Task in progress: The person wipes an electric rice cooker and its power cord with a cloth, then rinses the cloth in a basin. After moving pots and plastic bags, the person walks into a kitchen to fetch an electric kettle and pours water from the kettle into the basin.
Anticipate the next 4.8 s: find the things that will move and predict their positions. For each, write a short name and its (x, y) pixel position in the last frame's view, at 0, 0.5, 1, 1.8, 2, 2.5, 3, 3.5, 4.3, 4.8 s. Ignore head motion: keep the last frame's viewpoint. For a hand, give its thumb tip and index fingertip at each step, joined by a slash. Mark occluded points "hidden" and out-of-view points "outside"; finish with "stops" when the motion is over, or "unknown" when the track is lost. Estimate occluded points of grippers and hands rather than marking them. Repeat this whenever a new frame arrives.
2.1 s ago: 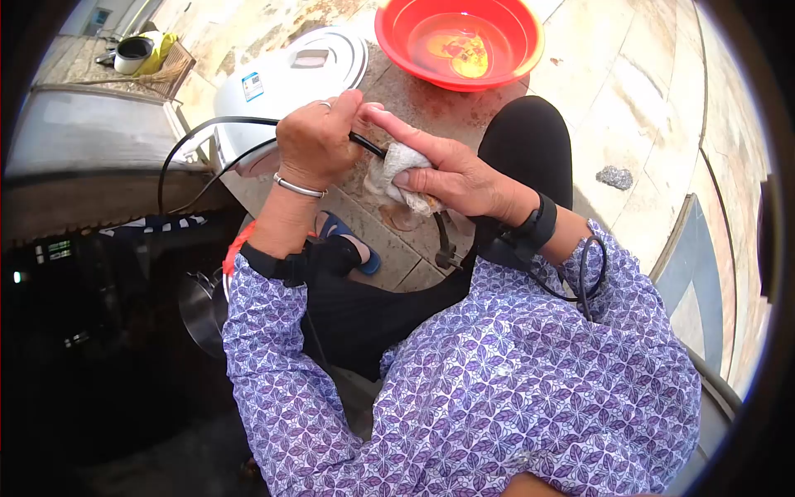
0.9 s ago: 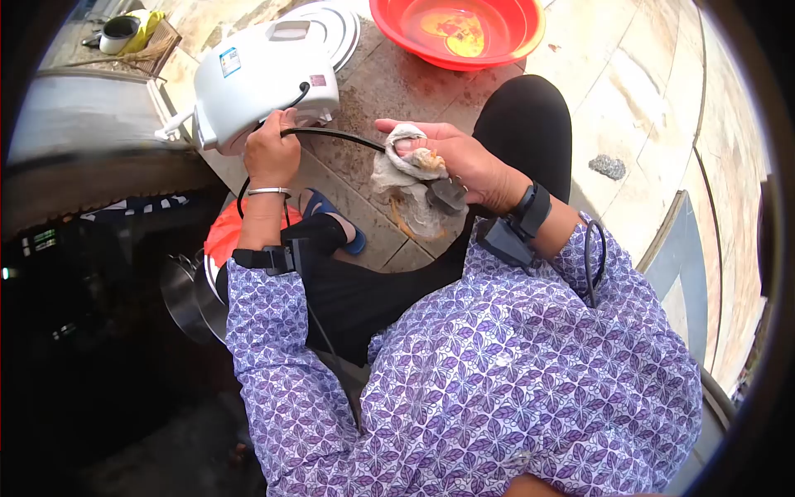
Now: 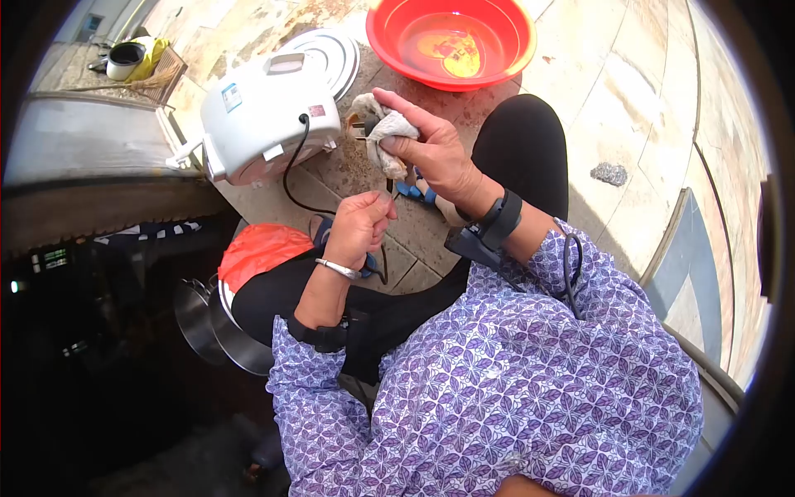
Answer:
white electric rice cooker: (267, 114) (267, 114) (267, 114) (267, 114) (267, 114) (267, 114) (267, 114) (249, 104) (262, 88) (251, 99)
black power cord with plug: (325, 212) (399, 227) (381, 229) (374, 232) (380, 236) (364, 232) (319, 171) (315, 179) (316, 168) (310, 177)
stained white cloth: (385, 134) (386, 159) (369, 166) (371, 164) (351, 177) (349, 176) (252, 82) (277, 83) (303, 47) (280, 54)
left hand: (385, 191)/(387, 210) (382, 183)/(391, 195) (357, 194)/(356, 205) (357, 201)/(357, 209) (360, 197)/(361, 201) (321, 188)/(319, 178) (255, 123)/(253, 128) (227, 75)/(226, 75) (242, 69)/(237, 73) (231, 82)/(226, 88)
right hand: (383, 141)/(376, 93) (384, 144)/(372, 126) (357, 148)/(348, 143) (361, 144)/(349, 137) (350, 172)/(339, 151) (348, 157)/(341, 151) (264, 101)/(248, 89) (270, 66)/(278, 55) (299, 40)/(302, 37) (272, 62)/(278, 46)

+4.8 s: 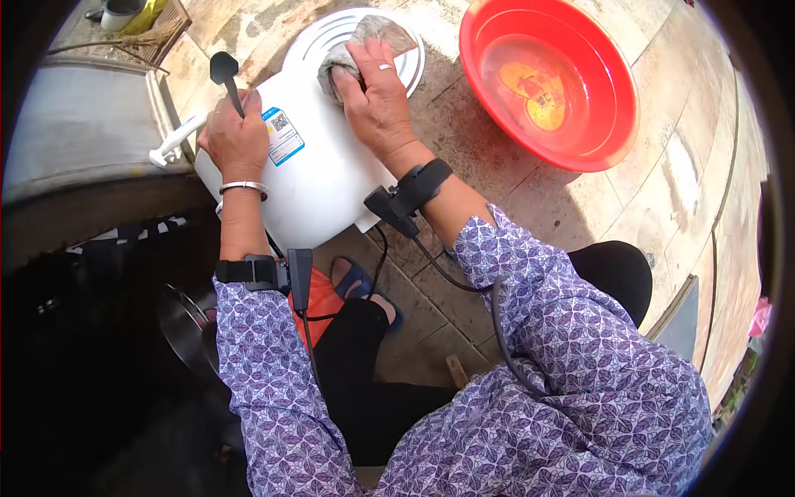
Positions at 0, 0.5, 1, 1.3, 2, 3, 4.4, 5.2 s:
white electric rice cooker: (304, 155) (304, 158) (304, 163) (301, 177) (313, 217) (295, 183) (334, 289) (307, 263)
black power cord with plug: (376, 273) (379, 271) (379, 279) (380, 273) (369, 293) (375, 279) (418, 315) (385, 300)
stained white cloth: (354, 60) (344, 78) (338, 81) (326, 108) (319, 89) (342, 101) (554, 69) (554, 69)
left hand: (256, 89)/(246, 94) (243, 101)/(236, 103) (246, 103)/(233, 110) (248, 106)/(234, 112) (280, 127)/(268, 128) (243, 114)/(235, 119) (324, 260)/(308, 252) (356, 312)/(356, 306)
right hand: (340, 72)/(352, 44) (346, 94)/(347, 68) (340, 105)/(337, 93) (334, 126)/(328, 117) (322, 112)/(313, 101) (342, 122)/(337, 104) (475, 180)/(463, 183) (391, 234)/(387, 223)

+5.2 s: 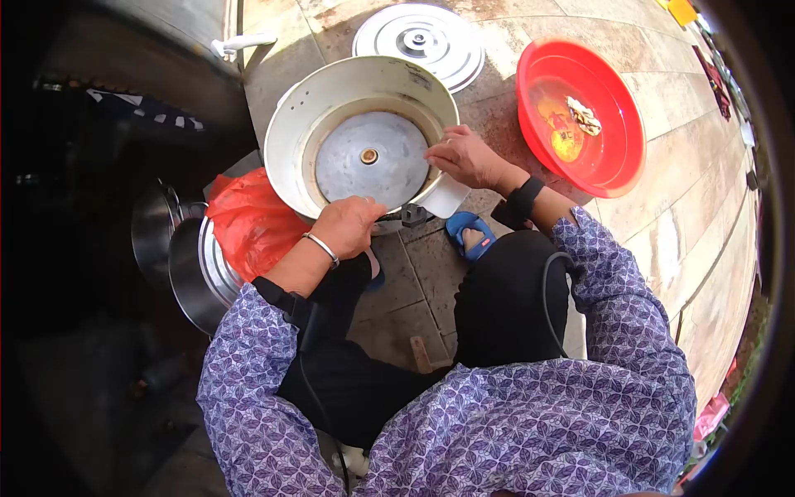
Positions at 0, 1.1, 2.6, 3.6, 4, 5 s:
white electric rice cooker: (363, 143) (417, 120) (443, 119) (429, 98) (416, 114) (410, 120)
black power cord with plug: (404, 219) (433, 301) (419, 257) (389, 191) (380, 195) (373, 225)
left hand: (371, 222)/(374, 216) (323, 204)/(334, 202) (360, 132)/(373, 130) (352, 150)/(363, 142) (323, 131)/(343, 125) (300, 139)/(310, 147)
right hand: (431, 162)/(428, 155) (477, 105)/(482, 116) (551, 112)/(538, 107) (528, 99)/(514, 99) (497, 154)/(477, 158) (468, 167)/(446, 175)

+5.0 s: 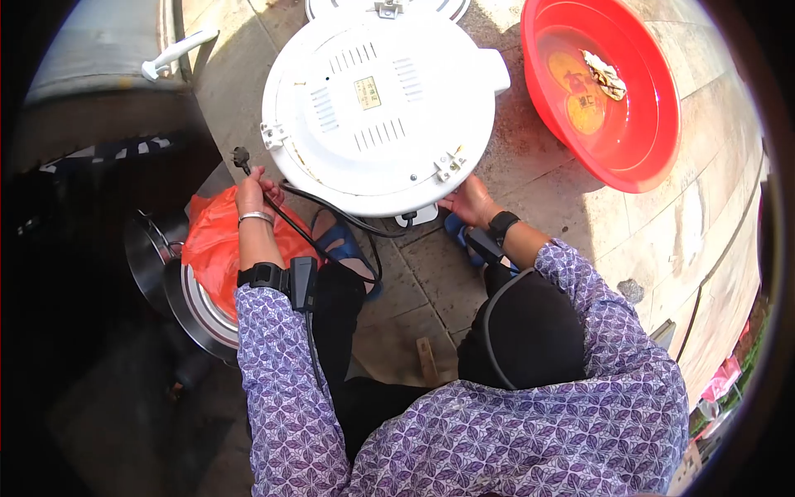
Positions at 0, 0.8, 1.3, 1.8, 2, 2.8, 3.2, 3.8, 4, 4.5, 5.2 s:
white electric rice cooker: (379, 112) (384, 86) stops
black power cord with plug: (354, 248) (283, 262) stops
round steel pot lid: (217, 296) (217, 296) (217, 296) (235, 300) (219, 298) (202, 302) (207, 337) (215, 327) (215, 327) (215, 327) (207, 313)
red plastic bag: (230, 248) (230, 248) (230, 248) (257, 270) (252, 277) (240, 275) (222, 298) (231, 276) (227, 306) (229, 298) (229, 298)
left hand: (251, 161)/(266, 166) (211, 217)/(205, 207) (235, 414)/(235, 403) (287, 330)/(277, 325) (262, 327)/(261, 323) (231, 329)/(231, 318) (236, 357)/(234, 342) (253, 310)/(254, 295) (196, 339)/(202, 321) (268, 343)/(268, 324) (243, 349)/(256, 336)
right hand: (465, 156)/(437, 167) (572, 161)/(581, 137) (630, 133)/(627, 115) unknown

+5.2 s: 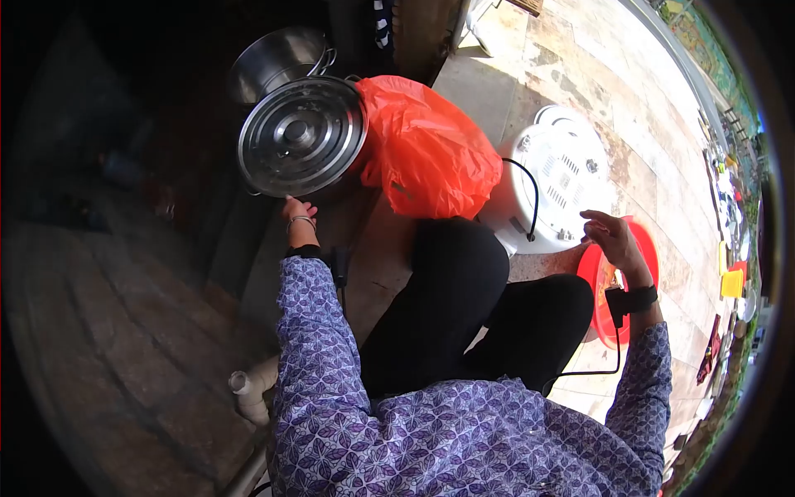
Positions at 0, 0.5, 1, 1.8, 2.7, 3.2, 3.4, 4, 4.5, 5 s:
red plastic bag: (429, 149) (449, 160) (179, 100) (217, 223) (209, 232) (131, 245) (87, 240) (71, 209) (118, 204) (86, 139)
left hand: (292, 186)/(304, 194) (477, 147)/(470, 136) unknown
right hand: (589, 226)/(583, 213) (574, 255)/(569, 246) (587, 276)/(580, 265) (535, 253)/(531, 241) (465, 250)/(469, 251) (216, 178)/(231, 179) (198, 169)/(211, 175) (234, 114)/(246, 122) (192, 140)/(197, 145) (203, 134)/(205, 138)

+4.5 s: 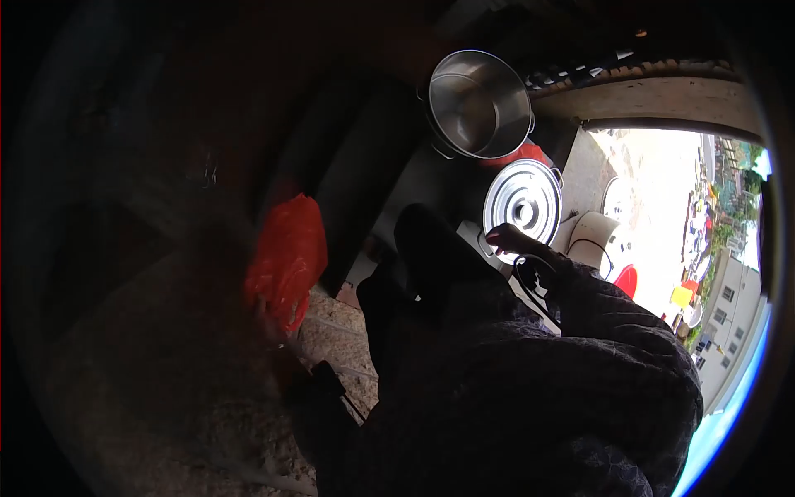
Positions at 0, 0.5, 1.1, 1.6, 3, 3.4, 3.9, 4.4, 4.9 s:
round steel pot lid: (522, 205) (522, 205) (522, 205) (519, 200) (515, 248) (520, 237) (523, 221) (532, 197) (532, 197)
steel stockpot with handles: (512, 209) (512, 209) (512, 209) (500, 199) (502, 221) (501, 223) (501, 209) (507, 186) (507, 186)
red plastic bag: (288, 261) (179, 173) (334, 128) (391, 90) (415, 113) (393, 82) (377, 51) (361, 34) (355, 52)
red plastic bag: (522, 153) (522, 153) (522, 153) (522, 153) (467, 165) (410, 140) (396, 103) (394, 78) (394, 101)
left hand: (257, 298)/(258, 292) (207, 204)/(200, 206) (329, 121)/(326, 120) (393, 135)/(396, 128) (438, 145)/(439, 145) (354, 102)/(356, 103) (343, 74)/(344, 76) (358, 62)/(359, 65) (357, 79)/(347, 82)
right hand: (489, 234)/(488, 237) (441, 189)/(439, 192) (485, 221)/(475, 227) (491, 241)/(485, 236) (464, 271)/(464, 263) (475, 252)/(476, 251) (480, 247)/(479, 244) (433, 134)/(431, 138) (426, 70)/(417, 67)

